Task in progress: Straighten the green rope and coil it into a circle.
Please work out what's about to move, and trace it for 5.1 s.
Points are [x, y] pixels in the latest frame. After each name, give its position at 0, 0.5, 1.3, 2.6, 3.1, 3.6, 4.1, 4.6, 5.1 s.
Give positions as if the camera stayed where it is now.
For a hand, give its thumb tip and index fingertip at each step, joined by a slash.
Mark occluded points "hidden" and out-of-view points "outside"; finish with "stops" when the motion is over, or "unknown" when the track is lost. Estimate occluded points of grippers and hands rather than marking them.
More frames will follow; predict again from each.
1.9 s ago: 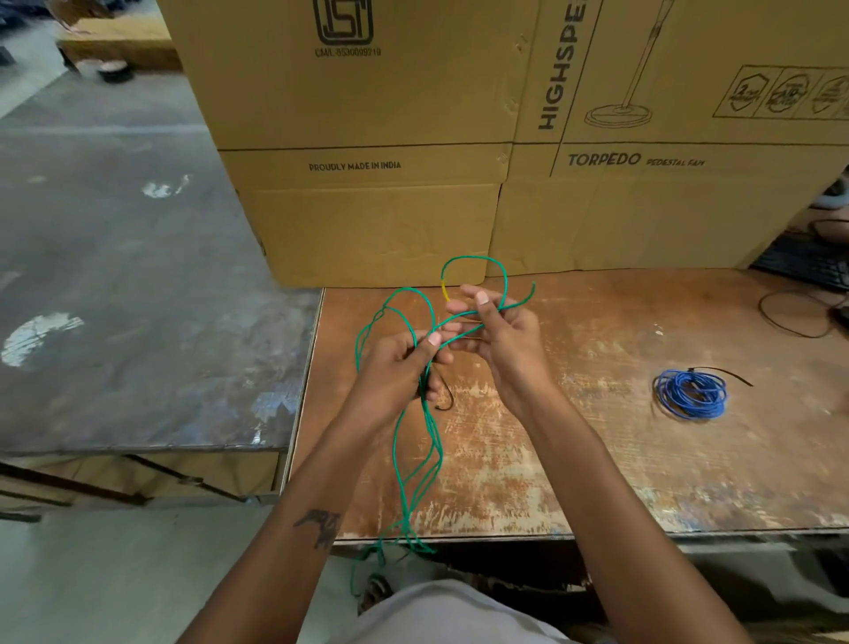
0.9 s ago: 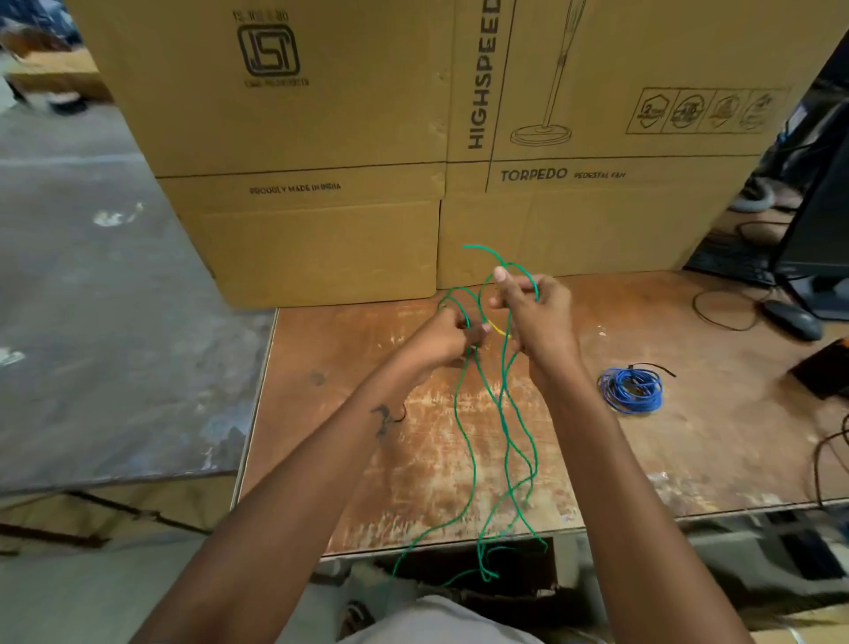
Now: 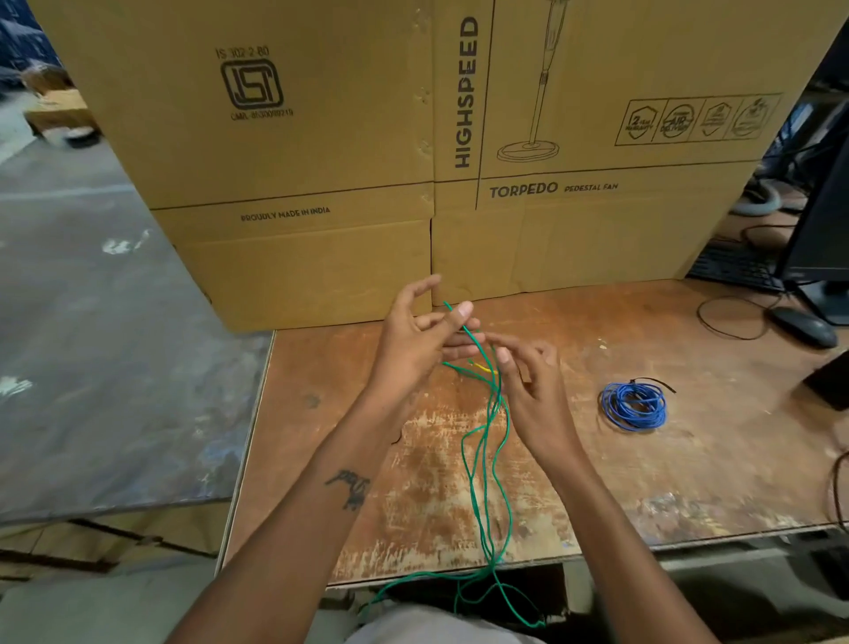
green rope: [486, 445] [509, 465] [506, 474] [511, 474] [514, 472] [453, 435] [446, 444] [450, 458] [462, 452]
left hand: [469, 306]/[447, 286] [453, 306]/[453, 300] [451, 373]/[494, 395] [476, 364]/[495, 373] [469, 327]/[477, 351] [307, 203]/[319, 197] [398, 298]/[425, 284] [429, 343]/[456, 349] [450, 365]/[488, 373]
right hand: [506, 345]/[491, 327] [511, 351]/[489, 375] [490, 334]/[469, 347] [515, 366]/[509, 380] [461, 346]/[443, 355] [489, 414]/[481, 429] [484, 418]/[461, 393] [502, 422]/[478, 434] [458, 370]/[448, 382]

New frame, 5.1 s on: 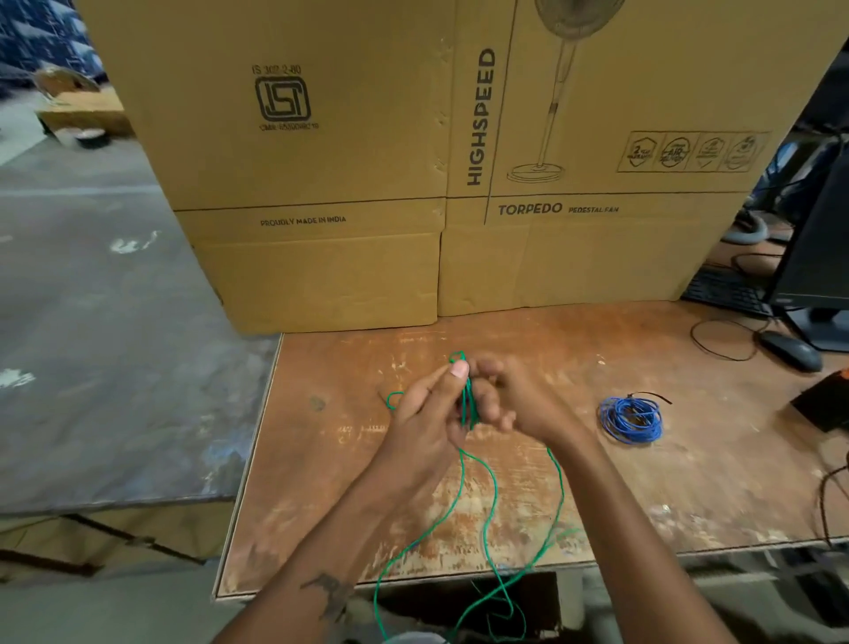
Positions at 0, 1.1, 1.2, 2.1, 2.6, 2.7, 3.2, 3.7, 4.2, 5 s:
green rope: [471, 451] [474, 441] [478, 447] [467, 444] [437, 413] [426, 420] [491, 458] [493, 461] [443, 406] [472, 440]
left hand: [465, 366]/[500, 375] [448, 359]/[487, 372] [455, 375]/[491, 393] [425, 358]/[436, 368] [426, 329]/[439, 320] [422, 320]/[437, 311] [475, 371]/[481, 377] [465, 383]/[480, 396] [401, 313]/[407, 304] [454, 376]/[469, 391]
right hand: [466, 375]/[456, 386] [461, 375]/[441, 374] [471, 359]/[449, 360] [488, 430]/[473, 407] [453, 415]/[441, 404] [446, 433]/[430, 421] [483, 399]/[464, 415] [483, 356]/[492, 363] [451, 438]/[433, 413] [495, 399]/[478, 391]

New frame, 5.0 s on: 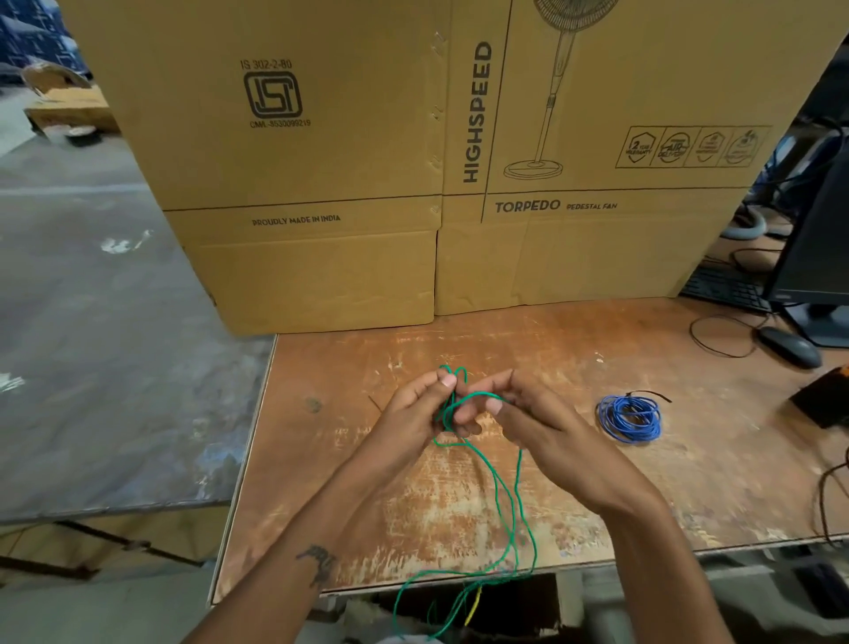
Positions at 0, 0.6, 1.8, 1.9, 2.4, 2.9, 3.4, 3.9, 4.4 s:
green rope: [471, 445] [453, 398] [449, 373] [459, 390] [456, 404] [451, 349] [455, 343] [463, 389] [471, 369]
left hand: [452, 379]/[467, 395] [454, 376]/[467, 402] [451, 344]/[463, 362] [464, 371]/[472, 391] [452, 388]/[470, 418] [429, 326]/[456, 345] [459, 346]/[470, 359] [458, 364]/[481, 392] [431, 319]/[440, 342]
right hand: [495, 404]/[476, 396] [482, 373]/[482, 370] [468, 439]/[438, 412] [483, 419]/[456, 404] [474, 370]/[484, 364] [476, 410]/[460, 389] [466, 445]/[448, 431] [491, 358]/[493, 359] [491, 385]/[474, 395]

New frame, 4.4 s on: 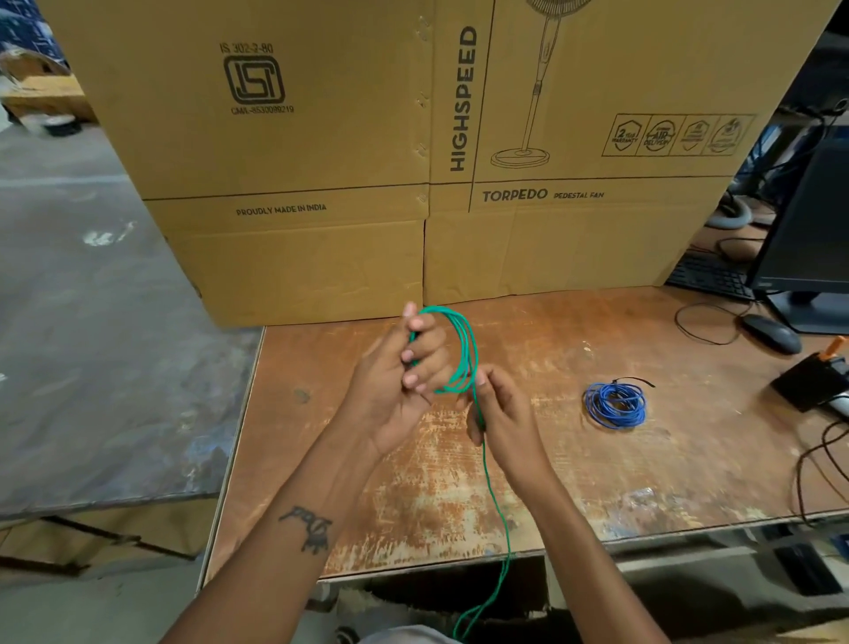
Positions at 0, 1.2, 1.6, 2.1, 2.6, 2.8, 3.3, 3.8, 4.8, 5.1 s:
green rope: [458, 356] [445, 382] [432, 342] [369, 299] [426, 381] [440, 387] [439, 360] [391, 318] [379, 266] [406, 284]
left hand: [417, 306]/[425, 329] [420, 355]/[440, 387] [384, 309]/[407, 326] [366, 303]/[388, 314] [412, 370]/[429, 394] [426, 376]/[437, 411] [390, 313]/[404, 345] [334, 274]/[351, 300] [334, 233]/[355, 254] [366, 255]/[385, 280]
right hand: [478, 372]/[461, 382] [460, 362]/[445, 355] [434, 426]/[418, 396] [451, 444]/[407, 415] [466, 380]/[445, 378] [466, 356]/[462, 358] [467, 391]/[455, 405] [476, 402]/[461, 406] [452, 483]/[432, 493] [418, 386]/[486, 349]

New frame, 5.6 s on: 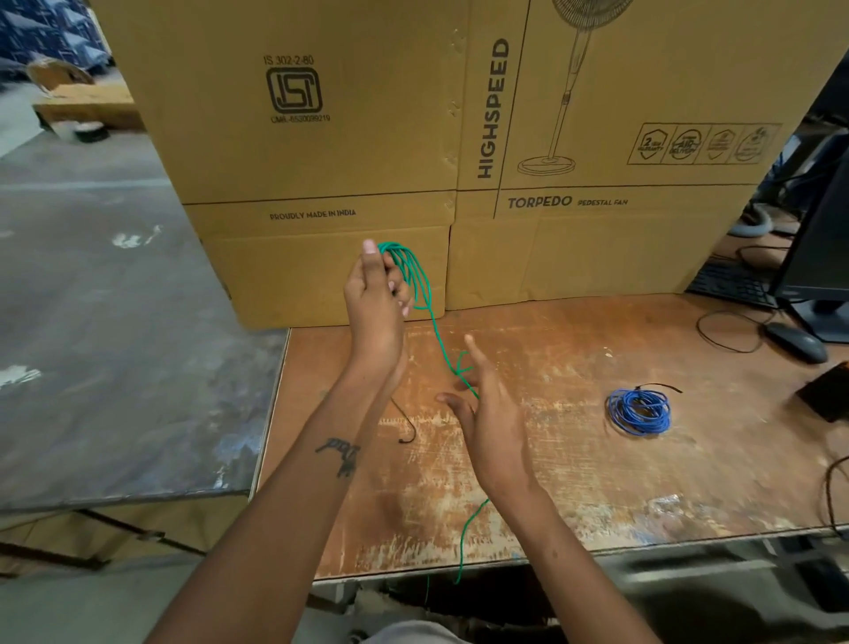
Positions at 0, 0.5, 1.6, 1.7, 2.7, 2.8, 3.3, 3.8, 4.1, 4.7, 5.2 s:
green rope: [414, 277] [385, 280] [382, 303] [370, 299] [387, 335] [392, 342] [422, 336] [419, 346] [453, 370] [477, 399] [438, 350]
left hand: [367, 245]/[389, 268] [330, 252]/[356, 269] [338, 286]/[362, 298] [316, 284]/[341, 293] [342, 309]/[354, 317] [348, 314]/[363, 323] [381, 302]/[400, 321] [427, 347]/[429, 364] [458, 373]/[455, 393] [460, 367]/[463, 402] [401, 329]/[423, 348]
right hand: [448, 393]/[468, 344] [468, 447]/[472, 442] [483, 438]/[460, 450] [496, 442]/[481, 453] [478, 463]/[477, 447] [491, 452]/[479, 445] [505, 435]/[494, 423] [473, 458]/[464, 444] [505, 436]/[507, 409] [496, 397]/[482, 391] [463, 465]/[450, 443]

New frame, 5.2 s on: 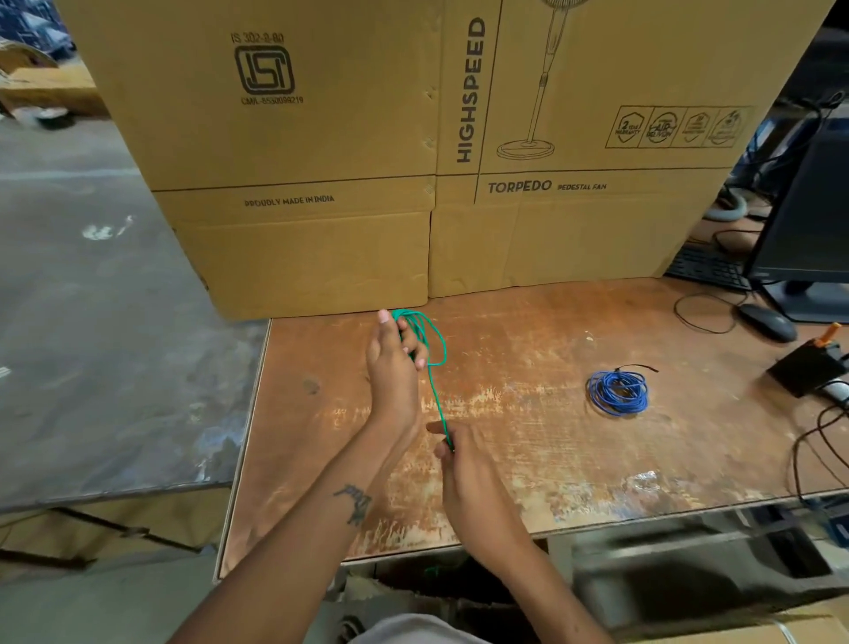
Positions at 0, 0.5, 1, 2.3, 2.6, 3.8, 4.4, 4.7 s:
green rope: [419, 335] [429, 349] [454, 378] [458, 377] [445, 348] [448, 348] [453, 369] [462, 373]
left hand: [382, 314]/[404, 333] [430, 351]/[430, 371] [431, 359]/[456, 383] [439, 357]/[455, 390] [411, 321]/[434, 347] [419, 322]/[439, 354] [449, 364]/[455, 382] [450, 362]/[460, 383]
right hand: [446, 448]/[433, 427] [467, 422]/[437, 418] [478, 359]/[471, 384] [469, 352]/[465, 361] [455, 426]/[432, 410] [458, 408]/[444, 383] [469, 367]/[473, 367] [483, 346]/[465, 342]

